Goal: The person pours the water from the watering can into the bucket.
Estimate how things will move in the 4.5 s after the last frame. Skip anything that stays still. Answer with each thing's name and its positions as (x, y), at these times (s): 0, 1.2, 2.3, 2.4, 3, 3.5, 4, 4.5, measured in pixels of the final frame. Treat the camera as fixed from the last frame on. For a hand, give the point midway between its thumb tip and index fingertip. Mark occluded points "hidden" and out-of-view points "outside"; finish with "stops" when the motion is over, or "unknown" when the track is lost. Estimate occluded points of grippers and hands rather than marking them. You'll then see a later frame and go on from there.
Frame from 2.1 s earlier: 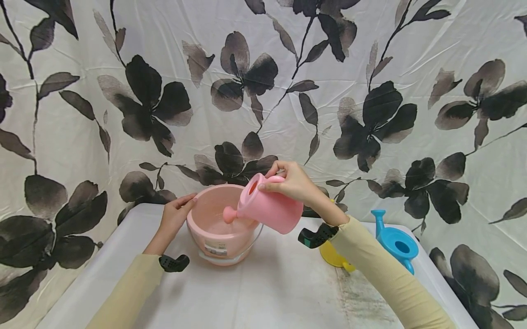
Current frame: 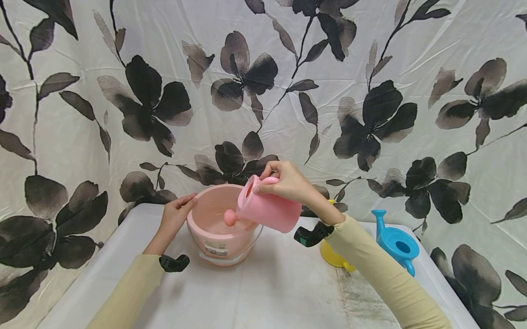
pink watering can: (269, 205) (270, 205) (273, 207) (275, 208) (296, 212) (298, 232) (293, 237) hidden
right hand: (253, 187) (253, 187) (277, 191) (282, 193) (307, 205) (307, 225) (302, 230) unknown

